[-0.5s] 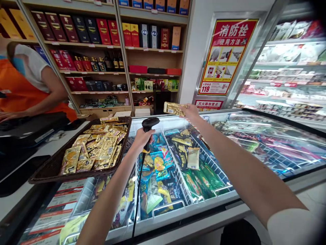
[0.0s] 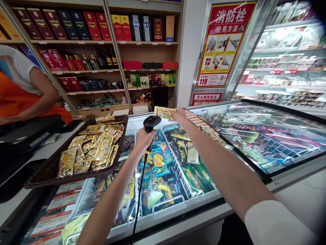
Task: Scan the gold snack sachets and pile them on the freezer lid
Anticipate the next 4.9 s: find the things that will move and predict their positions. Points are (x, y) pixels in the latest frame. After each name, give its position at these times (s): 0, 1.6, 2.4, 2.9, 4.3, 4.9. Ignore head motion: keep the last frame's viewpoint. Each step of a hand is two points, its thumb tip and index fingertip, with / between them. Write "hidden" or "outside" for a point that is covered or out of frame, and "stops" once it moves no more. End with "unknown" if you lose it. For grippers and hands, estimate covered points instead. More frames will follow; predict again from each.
black handheld barcode scanner: (151, 125) (142, 119) (149, 124) (152, 126) (144, 121) (149, 122)
gold snack sachet: hidden hidden hidden hidden (163, 94) (171, 111)
left hand: (158, 131)/(154, 133) (151, 125)/(147, 127) unknown
right hand: (168, 110)/(171, 112) (211, 130)/(213, 132) (86, 153)/(80, 156) (107, 150)/(101, 145) (166, 89)/(174, 94) (173, 109)/(181, 112)

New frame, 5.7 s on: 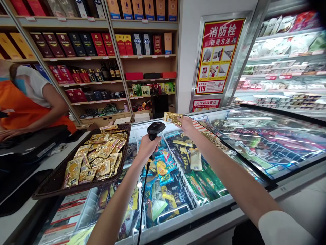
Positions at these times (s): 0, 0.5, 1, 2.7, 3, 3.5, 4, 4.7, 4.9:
black handheld barcode scanner: (154, 131) (153, 130) (121, 141) (84, 197) (91, 194) (129, 174) (154, 160) (150, 165) (148, 165)
gold snack sachet: hidden hidden hidden hidden (106, 154) (159, 145) (177, 150) (187, 159) (188, 159)
left hand: (162, 138)/(158, 142) (160, 136)/(156, 141) (134, 148)/(127, 156) (105, 202)/(99, 210) (109, 201)/(105, 205) (143, 181)/(138, 186) (166, 167)/(160, 172) (163, 172)/(157, 179) (161, 171)/(155, 182)

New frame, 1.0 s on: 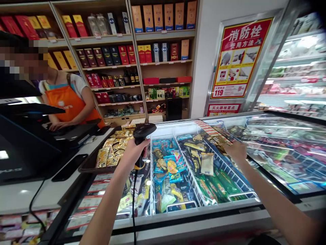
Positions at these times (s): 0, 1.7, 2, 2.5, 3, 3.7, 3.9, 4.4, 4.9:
black handheld barcode scanner: (142, 134) (118, 168) (122, 168) (147, 160) (167, 152) (163, 155) stops
gold snack sachet: hidden hidden (128, 145) (171, 142) (188, 149) (198, 159) (198, 159) (184, 140) (181, 140)
left hand: (152, 140)/(146, 146) (131, 175)/(126, 181) (134, 175)/(130, 179) (158, 166)/(153, 171) (177, 159)/(172, 163) (174, 162)/(168, 168) (173, 162)/(167, 170) stops
right hand: (221, 142)/(230, 141) (131, 160)/(130, 162) (132, 148)/(133, 148) (173, 142)/(176, 139) (187, 147)/(187, 148) (199, 160)/(197, 157) (196, 157)/(197, 159) (187, 141)/(190, 147) (186, 141)/(189, 148)

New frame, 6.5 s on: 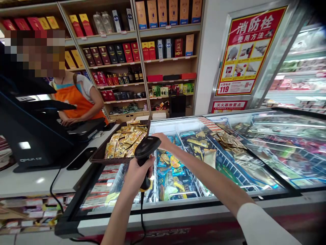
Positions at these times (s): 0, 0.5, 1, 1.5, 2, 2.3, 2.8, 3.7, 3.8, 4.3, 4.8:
black handheld barcode scanner: (146, 150) (136, 155) (136, 158) (142, 157) (162, 151) (166, 150) (167, 149) (167, 149) (168, 149) (165, 151) (161, 151)
gold snack sachet: hidden (135, 146) (136, 144) (162, 139) (184, 140) (187, 145) (193, 142) (185, 134) (185, 134) (208, 128) hidden
left hand: (156, 157)/(152, 164) (146, 161)/(143, 166) (146, 164)/(143, 168) (151, 163)/(148, 168) (172, 157)/(166, 164) (177, 156)/(171, 161) (176, 156)/(170, 162) (176, 157)/(172, 162) (176, 157)/(172, 163) (175, 158)/(169, 162) (171, 158)/(165, 164)
right hand: (151, 142)/(151, 143) (137, 147)/(139, 147) (138, 141)/(137, 140) (165, 132)/(167, 134) (188, 136)/(189, 137) (190, 145)/(187, 144) (193, 143)/(196, 144) (189, 134)/(192, 137) (190, 134)/(193, 137) (211, 128)/(215, 130) unknown

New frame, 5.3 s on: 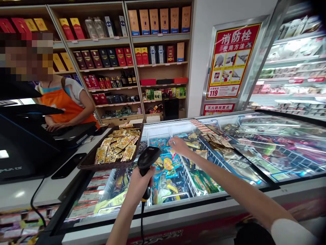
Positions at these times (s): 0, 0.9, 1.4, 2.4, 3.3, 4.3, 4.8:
black handheld barcode scanner: (147, 161) (107, 172) (95, 174) (129, 164) (155, 158) (161, 154) (159, 157)
gold snack sachet: hidden (129, 149) (122, 153) (155, 147) (173, 138) (189, 130) hidden
left hand: (156, 167)/(153, 174) (119, 176)/(117, 181) (110, 177)/(107, 181) (140, 169)/(136, 174) (164, 162)/(160, 170) (171, 161)/(166, 166) (171, 164)/(164, 170)
right hand: (170, 143)/(168, 143) (133, 147)/(127, 145) (118, 161)/(115, 149) (156, 148)/(157, 138) (178, 140)/(182, 141) (193, 134)/(196, 135) unknown

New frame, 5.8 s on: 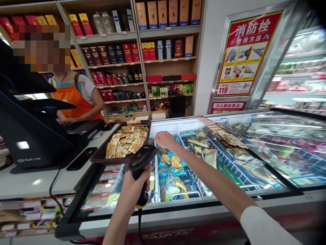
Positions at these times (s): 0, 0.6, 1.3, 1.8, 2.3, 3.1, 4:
black handheld barcode scanner: (142, 161) (122, 171) (149, 166) (159, 166) (167, 162) (174, 159) (167, 162)
gold snack sachet: hidden (134, 147) (178, 145) (182, 143) (186, 143) (185, 138) (210, 129)
left hand: (154, 168)/(149, 174) (131, 176)/(129, 182) (160, 173)/(156, 180) (171, 173)/(166, 178) (179, 169)/(174, 173) (184, 166)/(180, 173) (178, 169)/(173, 175)
right hand: (154, 139)/(156, 141) (136, 147)/(137, 147) (176, 143)/(180, 141) (183, 151)/(184, 153) (191, 145)/(198, 151) (191, 141)/(191, 142) (211, 132)/(216, 135)

